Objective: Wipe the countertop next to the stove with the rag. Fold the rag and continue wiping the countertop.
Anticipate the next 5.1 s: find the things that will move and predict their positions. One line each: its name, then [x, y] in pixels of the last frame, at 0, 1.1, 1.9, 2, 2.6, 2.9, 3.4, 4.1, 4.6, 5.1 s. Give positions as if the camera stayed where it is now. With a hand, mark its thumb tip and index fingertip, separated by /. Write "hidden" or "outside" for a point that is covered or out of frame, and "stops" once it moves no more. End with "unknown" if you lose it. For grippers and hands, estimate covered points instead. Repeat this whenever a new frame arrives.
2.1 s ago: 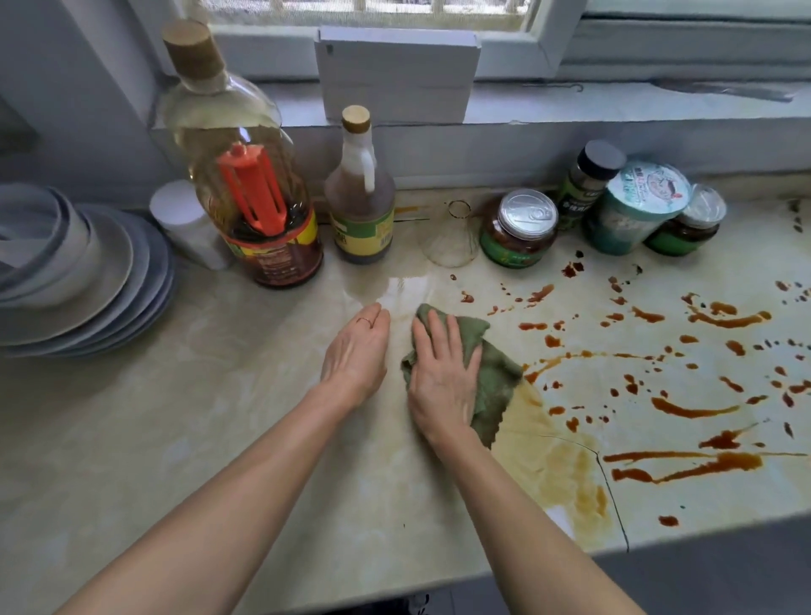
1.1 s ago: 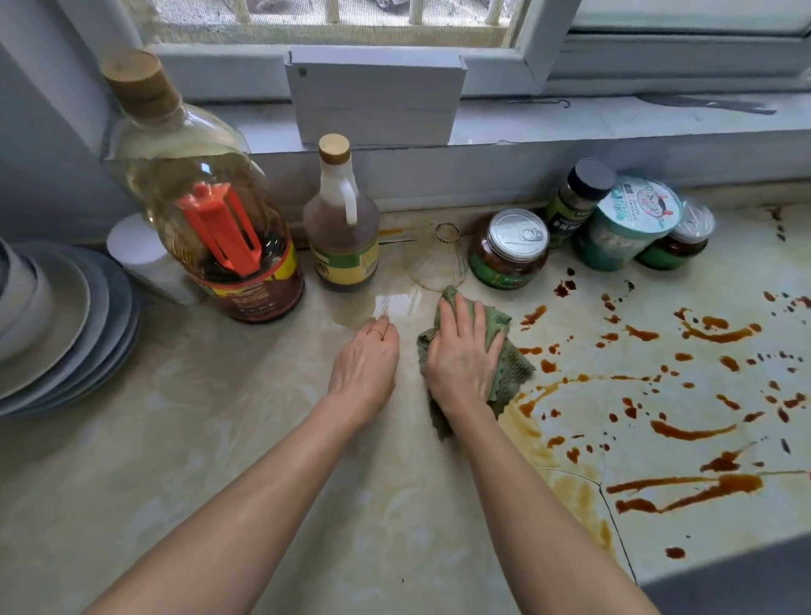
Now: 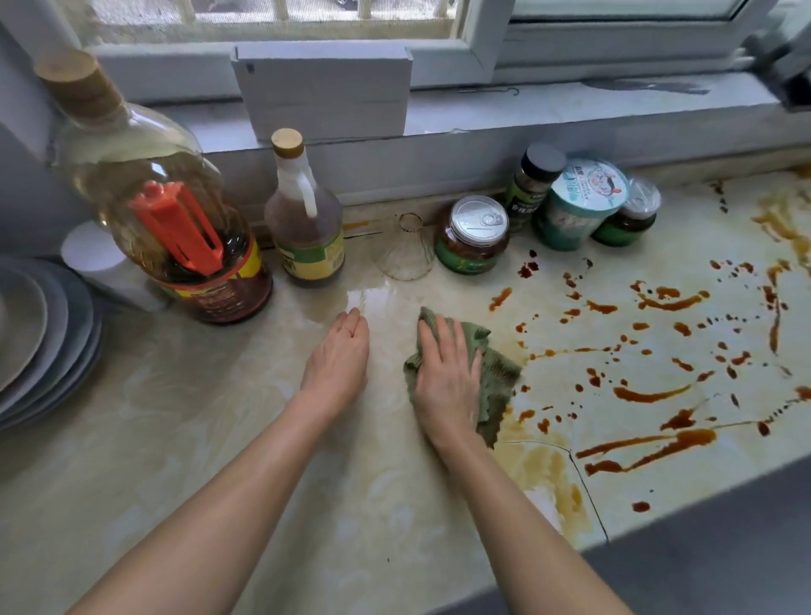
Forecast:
green rag: [464, 373] [506, 427] [536, 479] [547, 482] [541, 422] [516, 446] [532, 426] [506, 433] [497, 469] [475, 480]
left hand: [351, 338]/[355, 300] [414, 399]/[424, 345] [442, 455]/[435, 400] [448, 460]/[442, 403] [517, 415]/[497, 381] [477, 417]/[476, 422] [512, 456]/[508, 458] [417, 436]/[427, 436] [400, 435]/[411, 428] [400, 432]/[411, 424]
right hand: [430, 360]/[429, 317] [472, 427]/[451, 389] [498, 525]/[464, 490] [519, 530]/[480, 503] [557, 386]/[527, 358] [556, 374]/[484, 406] [536, 354]/[516, 354] [463, 461]/[447, 411] [466, 514]/[433, 485] [443, 519]/[412, 497]

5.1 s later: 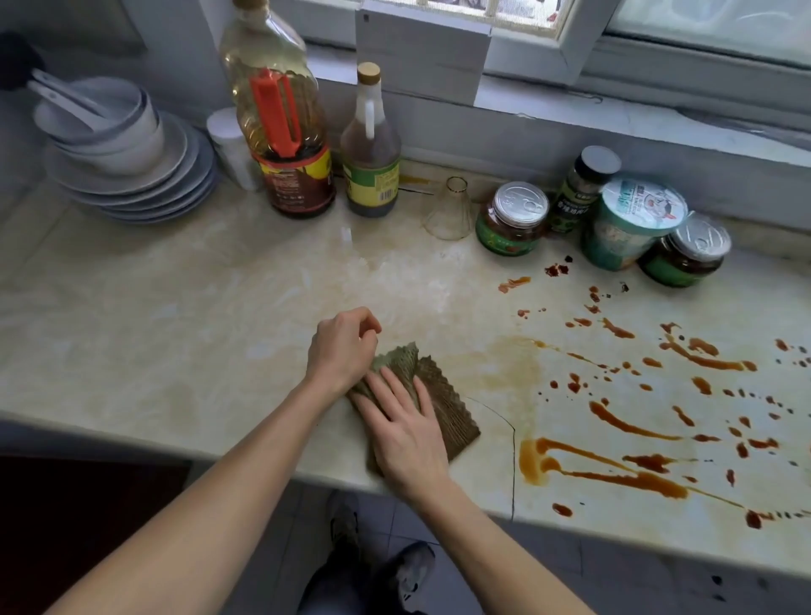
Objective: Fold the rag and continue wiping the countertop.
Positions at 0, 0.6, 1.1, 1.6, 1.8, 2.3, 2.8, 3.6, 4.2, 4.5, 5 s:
green rag: [414, 406] [460, 384] [475, 415] [506, 448] [532, 454] [586, 468] [584, 449] [583, 403] [551, 376] [518, 319] [536, 326]
left hand: [368, 330]/[380, 331] [384, 345]/[395, 341] [386, 356]/[409, 341] [422, 361]/[438, 349] [425, 364]/[442, 354] [436, 365]/[451, 355] [448, 384]/[467, 336] [444, 387]/[469, 338] [445, 331]/[462, 316] [460, 302]/[470, 279] [462, 294]/[477, 269]
right hand: [372, 420]/[357, 391] [425, 389]/[411, 351] [429, 431]/[426, 389] [475, 498]/[452, 452] [489, 488]/[472, 444] [542, 489]/[524, 445] [535, 463]/[520, 422] [541, 390]/[546, 351] [502, 369]/[509, 324] [478, 306]/[477, 275] [495, 312]/[502, 276]

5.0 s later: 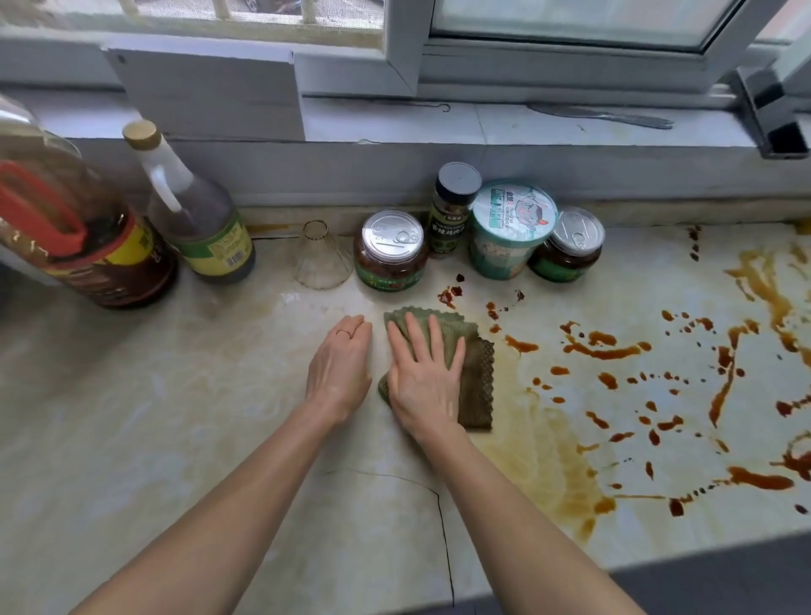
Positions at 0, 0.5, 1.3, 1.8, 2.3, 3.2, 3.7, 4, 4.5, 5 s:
green rag: [440, 368] [452, 333] [463, 326] [485, 354] [482, 377] [471, 423] [468, 434] [542, 436] [550, 440] [556, 448]
left hand: [353, 353]/[365, 319] [369, 335]/[384, 307] [370, 337]/[385, 294] [371, 337]/[384, 294] [375, 341]/[386, 297] [374, 346]/[386, 300] [370, 347]/[378, 333] [390, 356]/[400, 333] [436, 406]/[448, 368] [444, 435]/[454, 389]
right hand: [394, 363]/[394, 320] [439, 301]/[449, 274] [431, 305]/[442, 270] [441, 321]/[468, 297] [448, 356]/[459, 318] [439, 414]/[437, 367] [428, 426]/[424, 401] [509, 428]/[493, 401] [523, 429]/[507, 390] [530, 440]/[508, 406]

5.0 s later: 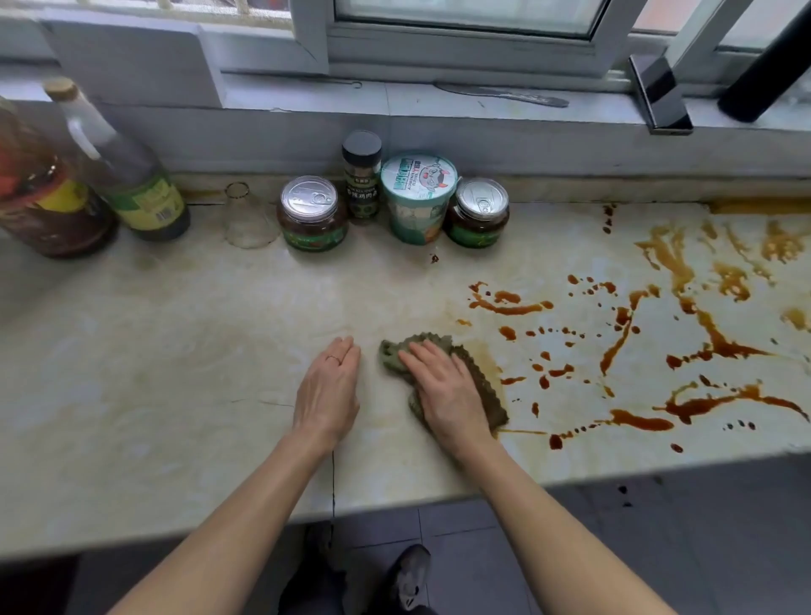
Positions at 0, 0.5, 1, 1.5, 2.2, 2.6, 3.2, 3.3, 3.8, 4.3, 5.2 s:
green rag: [446, 385] [476, 408] [491, 426] [493, 423] [543, 407] [520, 417] [500, 369] [526, 366] [497, 349] [476, 329] [450, 300]
left hand: [341, 370]/[354, 331] [333, 398]/[346, 353] [351, 399]/[364, 352] [350, 396]/[365, 349] [353, 400]/[367, 354] [354, 399]/[366, 355] [356, 406]/[366, 386] [353, 403]/[366, 385] [351, 368]/[358, 366] [375, 315]/[385, 289] [377, 300]/[386, 284]
right hand: [423, 378]/[405, 348] [444, 410]/[429, 375] [458, 439]/[440, 407] [465, 444]/[442, 411] [518, 406]/[502, 380] [499, 445]/[466, 405] [473, 371]/[450, 343] [501, 363]/[483, 332] [468, 339]/[460, 310] [449, 320]/[439, 295] [417, 294]/[421, 261]

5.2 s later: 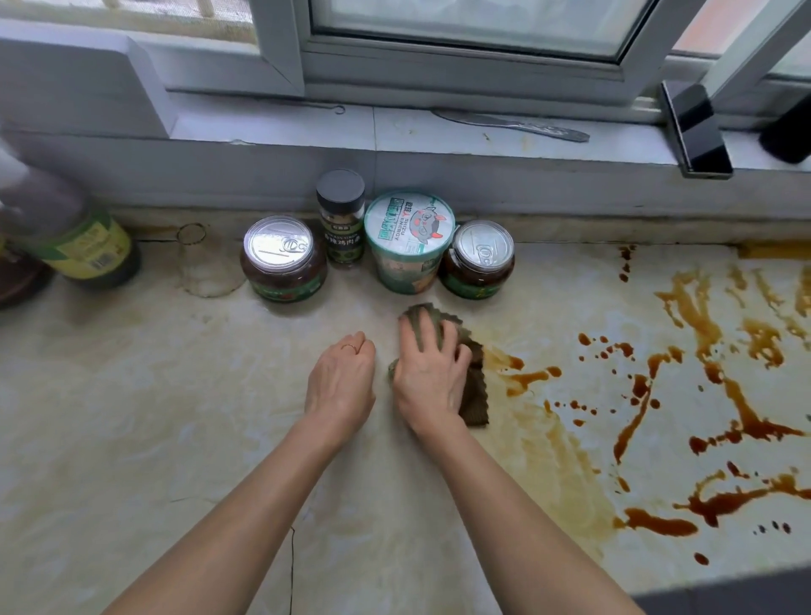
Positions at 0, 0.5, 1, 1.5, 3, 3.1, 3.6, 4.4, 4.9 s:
green rag: [442, 365] [480, 386] [505, 407] [504, 425] [558, 486] [544, 506] [592, 531] [692, 535] [684, 508]
left hand: [355, 371]/[368, 348] [354, 370]/[367, 329] [357, 372]/[367, 329] [355, 377]/[365, 346] [404, 428]/[418, 370] [426, 444]/[438, 385] [471, 489]/[475, 426] stops
right hand: [404, 358]/[410, 317] [446, 375]/[451, 334] [470, 398]/[465, 354] [468, 416]/[463, 371] [520, 479]/[505, 433] [506, 514]/[481, 471] [552, 555]/[528, 521] [648, 555]/[620, 517] [646, 523]/[609, 488]

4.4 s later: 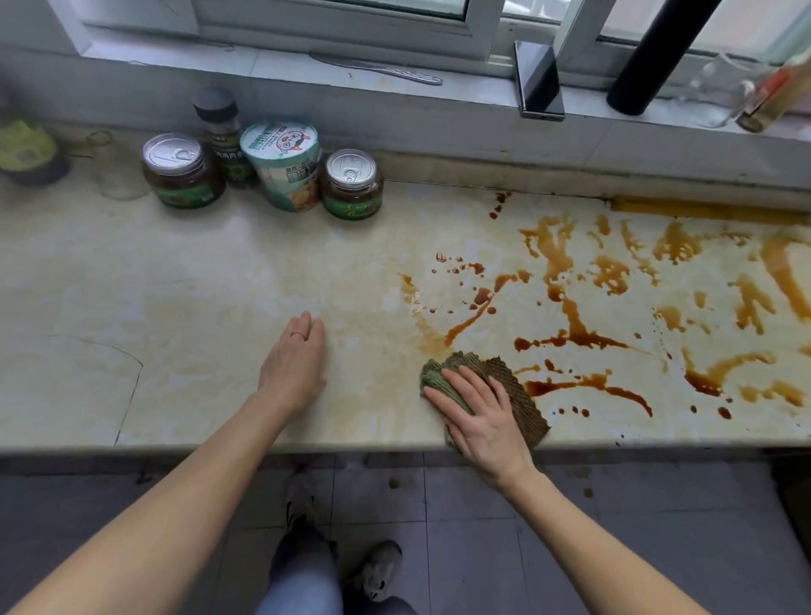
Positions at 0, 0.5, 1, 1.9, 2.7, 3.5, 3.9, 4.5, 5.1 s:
green rag: [485, 401] [484, 381] [478, 355] [429, 310] [460, 293] [454, 298] [457, 308] [458, 319] [460, 337]
left hand: [309, 360]/[312, 309] [308, 357]/[313, 308] [306, 359]/[316, 320] [316, 305]/[316, 308] [356, 274]/[367, 246] [364, 271]/[377, 236] [362, 267]/[376, 236] [364, 272]/[375, 238] [368, 280]/[374, 242]
right hand: [447, 416]/[430, 387] [451, 392]/[427, 365] [435, 351]/[428, 325] [396, 304]/[387, 278] [439, 279]/[448, 251] [433, 287]/[430, 252] [436, 301]/[435, 267] [437, 316]/[426, 289] [439, 339]/[424, 303]

